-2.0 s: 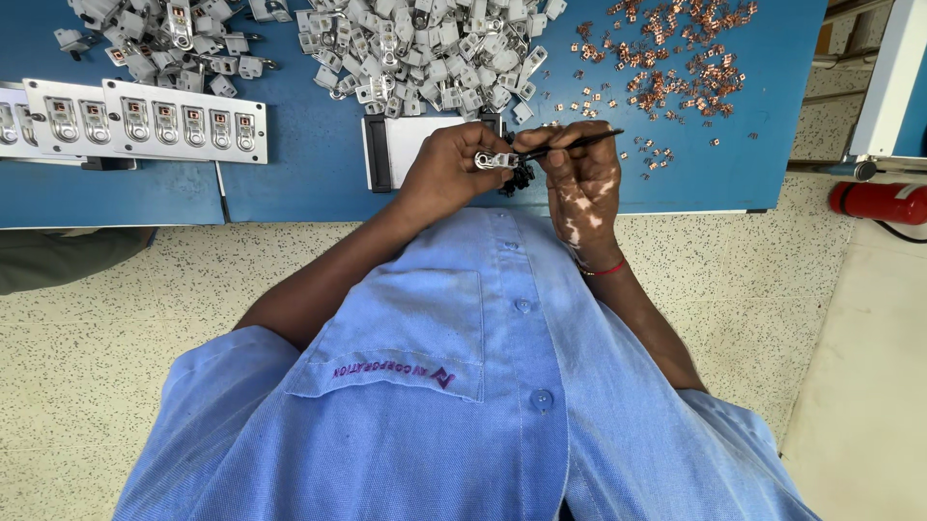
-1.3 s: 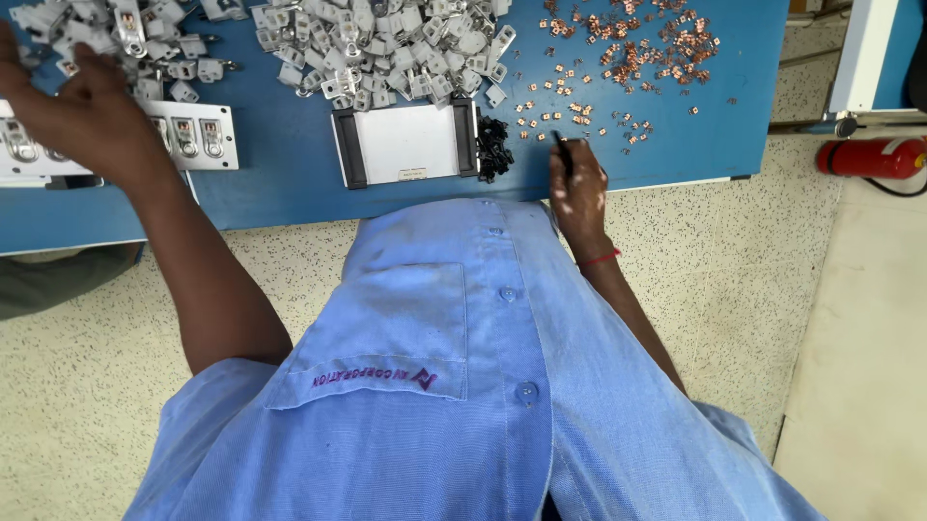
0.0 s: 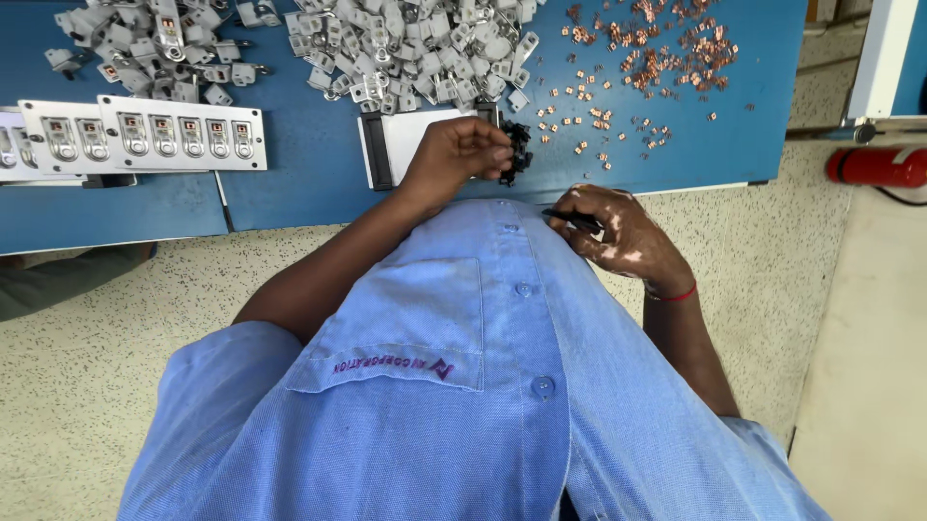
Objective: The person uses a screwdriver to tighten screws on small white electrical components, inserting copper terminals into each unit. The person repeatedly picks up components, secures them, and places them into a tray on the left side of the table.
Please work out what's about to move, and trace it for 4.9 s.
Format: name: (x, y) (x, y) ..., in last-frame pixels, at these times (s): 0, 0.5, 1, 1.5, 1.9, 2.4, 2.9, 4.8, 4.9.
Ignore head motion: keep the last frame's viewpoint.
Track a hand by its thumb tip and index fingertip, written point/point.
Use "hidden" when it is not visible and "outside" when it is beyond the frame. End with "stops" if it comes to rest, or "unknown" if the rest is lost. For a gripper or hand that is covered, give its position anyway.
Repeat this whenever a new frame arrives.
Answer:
black tweezers: (574, 220) (560, 185) (522, 150) (550, 162) (555, 154) (530, 144) (541, 120) hidden hidden
left hand: (503, 151)/(506, 143) (479, 143)/(494, 135) (492, 149)/(495, 142) (396, 61)/(383, 41) (386, 37)/(365, 15) (473, 154)/(488, 130) (499, 154)/(507, 133) unknown
right hand: (559, 231)/(561, 221) (540, 209)/(544, 202) (501, 155)/(507, 133) (536, 165)/(545, 163) (538, 152)/(552, 152) (512, 147)/(523, 136) (532, 123)/(526, 117) (815, 151)/(801, 164) (810, 151)/(799, 162)

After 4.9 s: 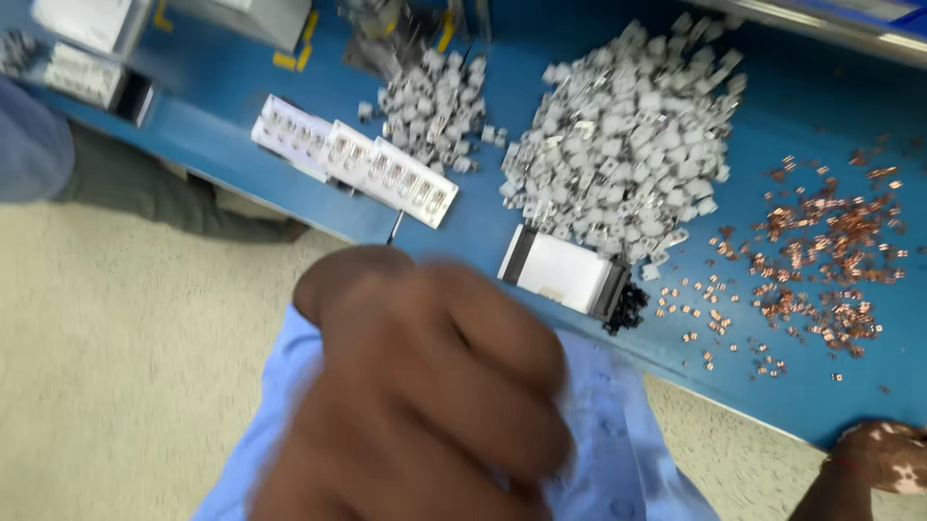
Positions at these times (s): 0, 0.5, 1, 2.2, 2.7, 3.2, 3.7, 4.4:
black tweezers: hidden hidden (916, 415) (692, 354) (688, 351) (661, 319) (675, 352) (691, 330)
left hand: (599, 308)/(624, 278) (559, 503)/(622, 462) (686, 494)/(722, 418) (615, 335)/(614, 336) (641, 332)/(648, 325) (616, 310)/(621, 304) (592, 237)/(587, 227) (594, 259)/(601, 237)
right hand: (917, 416)/(904, 423) (891, 425)/(900, 432) (895, 409)/(924, 426) (678, 362)/(681, 356) (668, 336)/(673, 332) (633, 308)/(642, 301) (655, 333)/(661, 336) (665, 309)/(669, 315)

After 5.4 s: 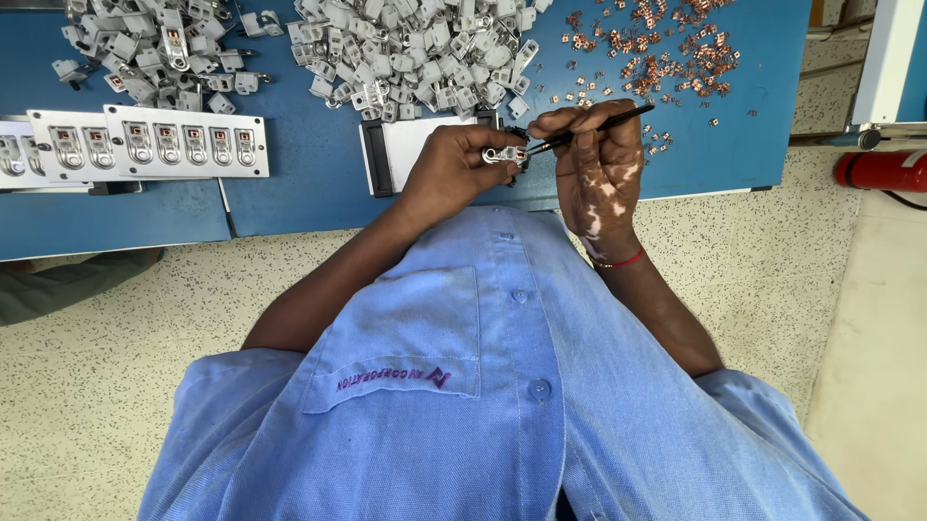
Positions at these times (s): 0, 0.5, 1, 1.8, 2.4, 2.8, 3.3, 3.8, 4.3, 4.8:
black tweezers: (591, 127) (559, 146) (601, 144) (616, 155) (604, 138) (625, 151) (594, 186) (586, 183) (574, 154) (568, 187)
white electrical component: (504, 155) (381, 128) hidden hidden hidden hidden hidden hidden hidden hidden
left hand: (513, 172)/(522, 144) (394, 134)/(398, 108) (237, 28)/(221, 19) (431, 66)/(418, 45) (524, 176)/(535, 170) (526, 171)/(533, 167) (525, 173)/(530, 171) (532, 164)/(534, 149) (525, 159)/(521, 142) (449, 62)/(448, 35)
right hand: (580, 129)/(581, 124) (545, 156)/(541, 152) (577, 148)/(572, 150) (602, 153)/(601, 150) (588, 146)/(599, 146) (594, 163)/(610, 162) (567, 198)/(569, 195) (552, 203)/(559, 197) (528, 169)/(555, 137) (551, 177)/(560, 172)

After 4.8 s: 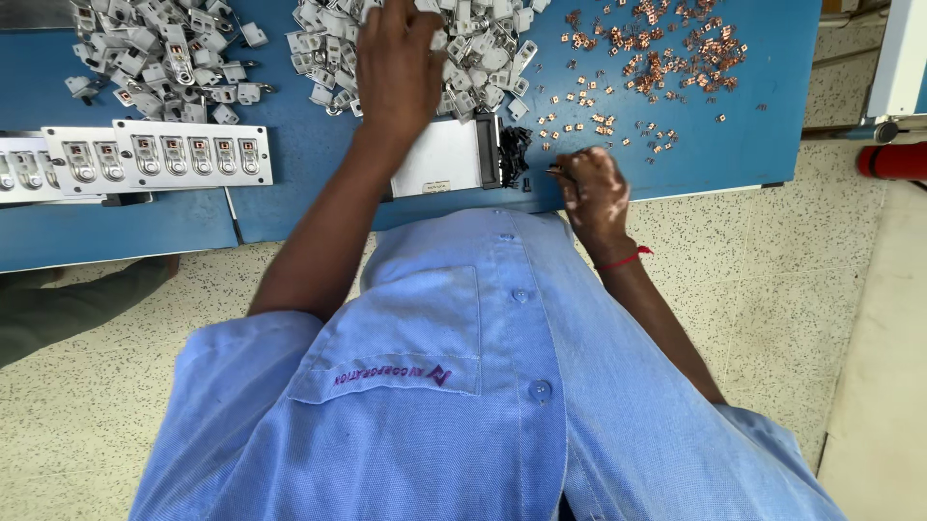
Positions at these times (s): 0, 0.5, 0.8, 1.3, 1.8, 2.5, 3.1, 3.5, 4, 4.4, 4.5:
black tweezers: (565, 177) (558, 152) (554, 155) (604, 121) (585, 133) (550, 137) (599, 152) (594, 152) (579, 126) stops
white electrical component: hidden (475, 107) (510, 150) (513, 148) (514, 147) hidden hidden hidden hidden hidden hidden
left hand: (440, 54)/(437, 27) (490, 113)/(492, 91) (522, 161)/(535, 141) (525, 161)/(534, 141) (527, 158)/(534, 135) (189, 49)/outside (525, 168)/(522, 168) (531, 160)/(532, 157) (526, 137)/(532, 125) (522, 135)/(512, 125) (521, 133)/(508, 125)
right hand: (548, 167)/(557, 161) (535, 154)/(544, 141) (516, 156)/(534, 141) (599, 126)/(596, 118) (580, 139)/(579, 130) (550, 149)/(555, 132) (562, 168)/(577, 158) (554, 168)/(568, 157) (529, 138)/(554, 122) (524, 137)/(548, 117) (524, 135)/(547, 117)

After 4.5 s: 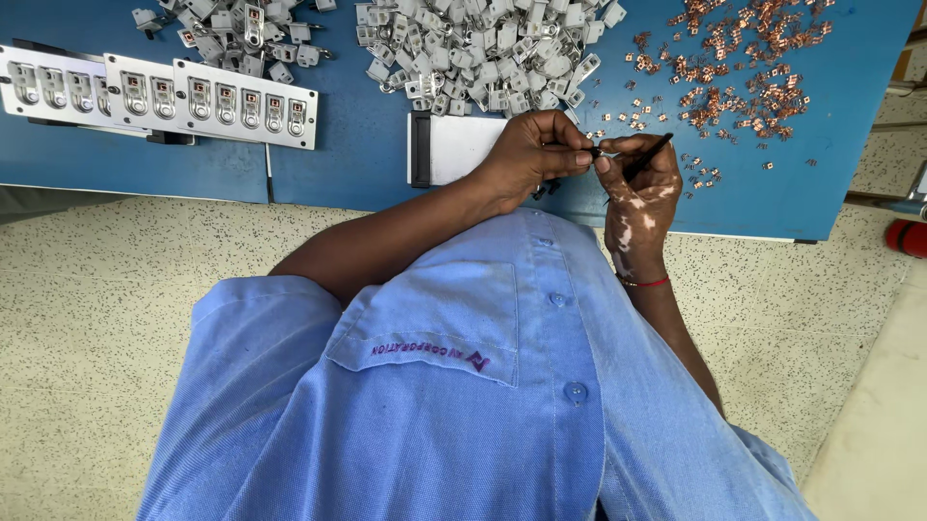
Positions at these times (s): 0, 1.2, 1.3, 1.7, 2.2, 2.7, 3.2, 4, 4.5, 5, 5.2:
black tweezers: (646, 159) (590, 192) (586, 191) (614, 168) (631, 151) (615, 167) (598, 147) (660, 182) (616, 174) (613, 179) (592, 178)
white electrical component: hidden hidden hidden (514, 128) (554, 158) (553, 164) hidden hidden hidden hidden hidden
left hand: (584, 157)/(574, 147) (447, 66)/(461, 38) (452, 68)/(457, 41) (521, 140)/(523, 120) (563, 174)/(573, 152) (564, 177)/(578, 153) (257, 1)/outside (577, 199)/(581, 188) (571, 183)/(572, 165) (533, 148)/(530, 135) (466, 98)/(479, 87)
right hand: (595, 160)/(621, 147) (572, 184)/(589, 181) (567, 186)/(585, 181) (596, 162)/(604, 157) (620, 150)/(618, 144) (603, 174)/(603, 174) (596, 154)/(610, 142) (626, 178)/(640, 179) (580, 180)/(597, 162) (587, 179)/(598, 171) (583, 175)/(595, 176)

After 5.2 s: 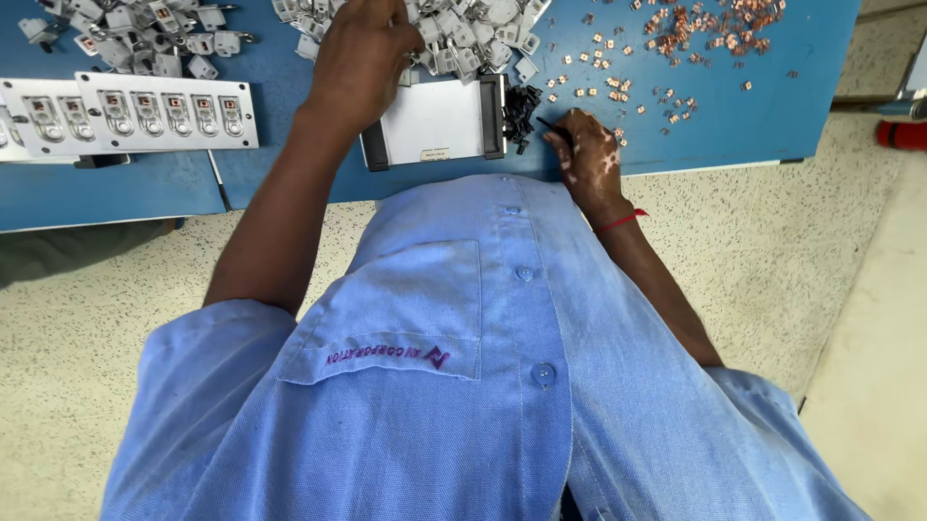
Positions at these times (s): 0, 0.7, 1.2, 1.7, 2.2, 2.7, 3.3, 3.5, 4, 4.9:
black tweezers: (558, 132) (548, 113) (581, 78) (577, 97) (577, 90) (589, 103) (593, 121) (587, 125) (586, 136) (604, 124)
left hand: (405, 63)/(415, 48) (511, 129)/(522, 105) (518, 125)/(528, 98) (521, 119)/(530, 96) outside (528, 102)/(533, 99) (559, 133)/(559, 119) (550, 139)/(552, 127) (551, 152)/(545, 144) (525, 39)/(522, 14)
right hand: (547, 130)/(561, 129) (533, 108)/(543, 102) (562, 89)/(556, 75) (579, 101)/(577, 94) (571, 88)/(573, 89) (573, 114)/(583, 108) (572, 126)/(581, 124) (559, 134)/(571, 130) (562, 153)/(569, 144) (581, 119)/(585, 109)

